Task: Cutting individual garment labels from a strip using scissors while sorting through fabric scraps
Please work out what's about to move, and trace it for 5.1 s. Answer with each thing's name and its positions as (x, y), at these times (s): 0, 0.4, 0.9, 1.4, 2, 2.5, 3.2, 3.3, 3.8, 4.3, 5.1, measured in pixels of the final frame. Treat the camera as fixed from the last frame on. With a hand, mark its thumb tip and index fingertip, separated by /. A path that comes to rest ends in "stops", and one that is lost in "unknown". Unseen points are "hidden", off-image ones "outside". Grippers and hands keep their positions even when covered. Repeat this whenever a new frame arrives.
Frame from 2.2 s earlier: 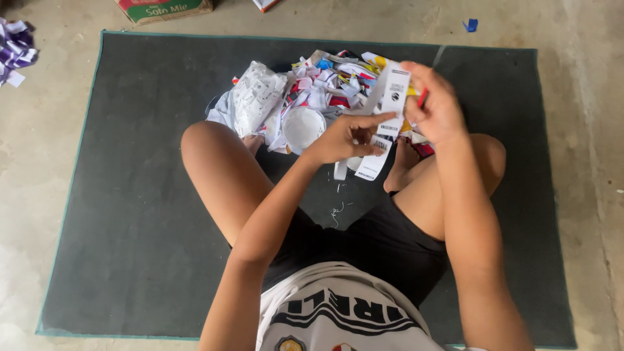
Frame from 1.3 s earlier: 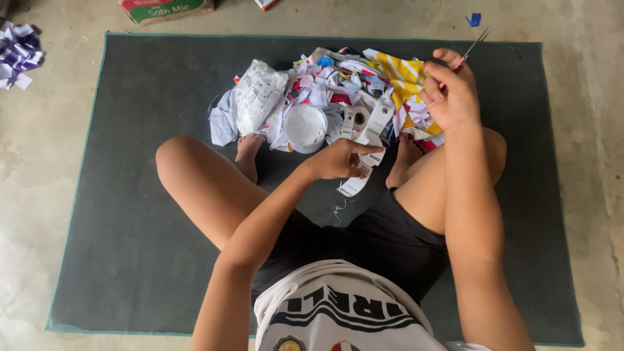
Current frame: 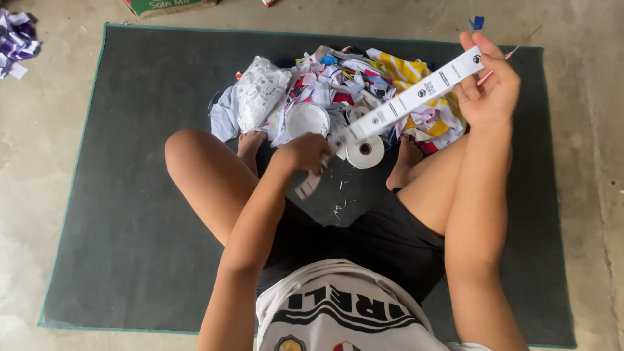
red-handled thread snips: (507, 57) (491, 60) (471, 68) (446, 76) (446, 72) (477, 47) (421, 76) (411, 79) (411, 86) (406, 99) (391, 105)
white printed label strip: (414, 97) (417, 96) (423, 96) (404, 101) (403, 104) (424, 100) (366, 93) (366, 93) (364, 87) (384, 93) (375, 96)
single white garment label: (309, 183) (307, 156) (305, 121) hidden hidden hidden hidden hidden hidden hidden hidden
left hand: (315, 174)/(322, 163) (311, 146)/(313, 130) (304, 128)/(306, 119) (334, 105)/(329, 95) (380, 136)/(382, 95) (382, 164)/(398, 133) (372, 105)/(360, 70) (373, 107)/(359, 66) (365, 100)/(360, 66) (386, 117)/(389, 78) (379, 119)/(382, 84)
right hand: (484, 59)/(476, 36) (468, 63)/(461, 43) (448, 72)/(437, 55) (425, 82)/(411, 67) (423, 74)/(414, 60) (445, 49)/(444, 42) (406, 86)/(406, 87) (406, 76)/(405, 95) (426, 70)/(412, 101) (425, 80)/(417, 104) (403, 85)/(400, 109)

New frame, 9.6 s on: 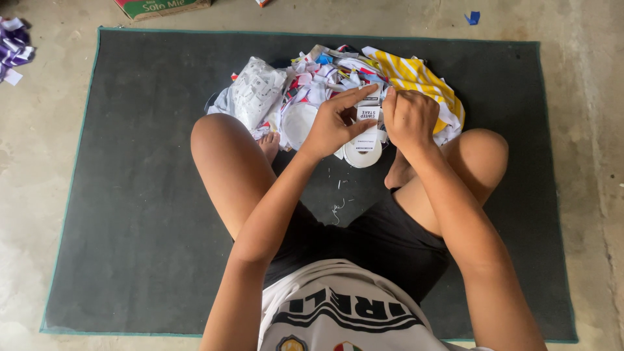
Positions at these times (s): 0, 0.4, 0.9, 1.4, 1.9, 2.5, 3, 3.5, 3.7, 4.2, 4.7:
red-handled thread snips: (381, 106) (381, 106) (400, 94) (437, 66) (436, 73) (403, 88) (407, 86) (400, 82) (395, 92) (375, 98) (369, 103)
white printed label strip: (369, 98) (368, 97) (371, 96) (382, 84) (394, 75) (371, 88) (367, 102) (362, 110) (354, 101) stops
single white garment label: (367, 131) (365, 130) (367, 134) (334, 153) hidden hidden hidden hidden hidden hidden hidden
left hand: (375, 123)/(376, 87) (373, 121)/(374, 84) (376, 129)/(379, 93) (344, 145)/(357, 115) (299, 130)/(295, 124) (345, 94)/(336, 79) (358, 131)/(356, 87) (359, 133)/(363, 100) (354, 124)/(354, 90) (352, 121)/(347, 83) (354, 120)/(350, 82)
right hand: (392, 87)/(396, 108) (392, 86)/(396, 107) (413, 75)/(371, 77) (425, 59)/(409, 54) (426, 64)/(411, 59) (393, 87)/(381, 76) (397, 86)/(380, 75) (383, 89)/(385, 84) (384, 96)/(393, 98) (379, 99)/(392, 101) (374, 102)/(383, 106)

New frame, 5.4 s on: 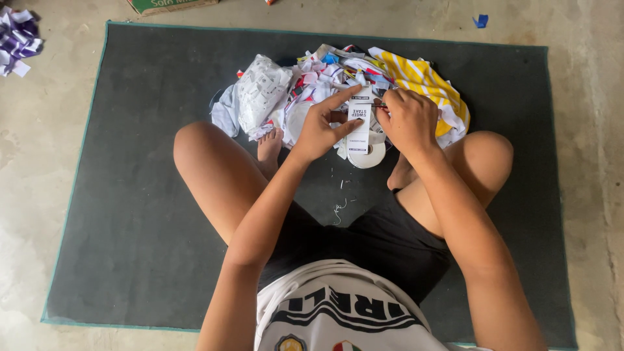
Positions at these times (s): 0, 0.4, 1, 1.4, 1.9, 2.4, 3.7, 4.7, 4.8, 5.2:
red-handled thread snips: (376, 104) (376, 105) (377, 106) (377, 106) (377, 106) (377, 107) (398, 118) (405, 104) stops
white printed label strip: (361, 98) (361, 97) (361, 98) (361, 98) (362, 99) (363, 98) (368, 120) (377, 110) stops
single white garment label: hidden hidden hidden hidden (359, 132) (360, 133) (357, 156) (306, 116) hidden hidden
left hand: (362, 122)/(361, 86) (361, 121)/(360, 86) (361, 123)/(360, 87) (361, 122)/(360, 86) (361, 123)/(360, 86) (363, 124)/(362, 87) (365, 147)/(369, 106) (312, 115)/(303, 100) (318, 110)/(306, 93) (368, 91)/(362, 72)
right hand: (381, 105)/(390, 109) (382, 104)/(391, 110) (382, 104)/(392, 112) (381, 104)/(392, 111) (380, 104)/(390, 109) (381, 104)/(388, 111) (380, 121)/(380, 125) (382, 111)/(391, 116) (382, 110)/(391, 115) (381, 111)/(385, 114)

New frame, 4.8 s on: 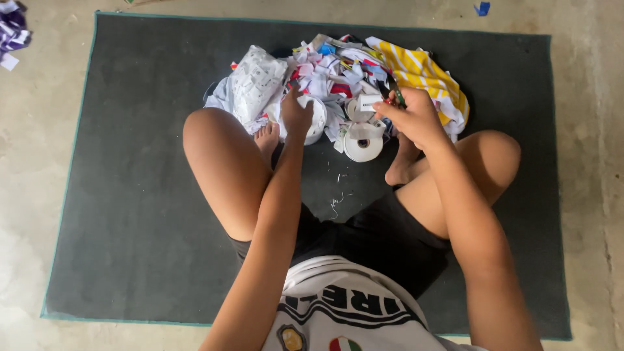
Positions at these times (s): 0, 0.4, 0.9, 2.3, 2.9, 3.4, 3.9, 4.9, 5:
red-handled thread snips: (396, 96) (395, 95) (379, 121) (387, 83) (391, 99) (387, 103) stops
white printed label strip: (370, 103) (368, 101) (352, 93) (351, 86) (368, 92) stops
left hand: (311, 103)/(299, 87) (360, 85)/(355, 64) (359, 97)/(341, 47) (352, 103)/(342, 51) (372, 114)/(373, 69) (374, 117)/(377, 76) stops
right hand: (374, 103)/(383, 109) (374, 105)/(378, 108) (362, 135)/(371, 139) (370, 86)/(387, 95) (392, 97)/(404, 108) (389, 101)/(397, 111) stops

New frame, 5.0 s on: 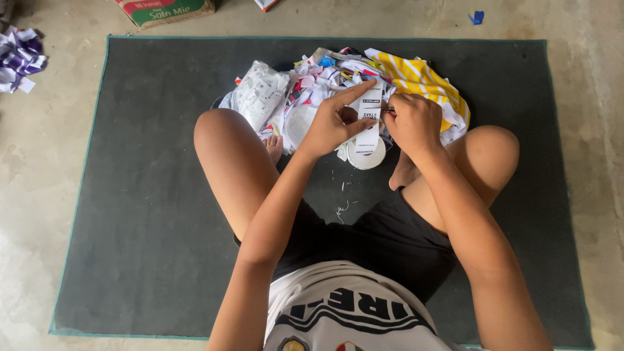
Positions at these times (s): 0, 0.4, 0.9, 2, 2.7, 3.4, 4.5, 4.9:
red-handled thread snips: (387, 109) (386, 109) (386, 109) (386, 109) (387, 111) (416, 85) (478, 46) (440, 74)
white printed label strip: (371, 100) (371, 100) (370, 99) (370, 100) (372, 101) (363, 92) (406, 77) (393, 86)
single white garment label: hidden hidden hidden (367, 133) (370, 133) (362, 124) (343, 162) hidden
left hand: (373, 122)/(375, 83) (373, 122)/(374, 82) (373, 121)/(374, 82) (373, 122)/(374, 82) (374, 123)/(377, 85) (365, 115)/(366, 75) (353, 150)/(367, 124) (322, 126)/(320, 114)
right hand: (390, 106)/(398, 117) (390, 107)/(398, 116) (390, 108)/(398, 117) (389, 108)/(395, 114) (390, 108)/(395, 115) (393, 88)/(396, 78) (461, 34)/(449, 33) (416, 72)/(412, 70)

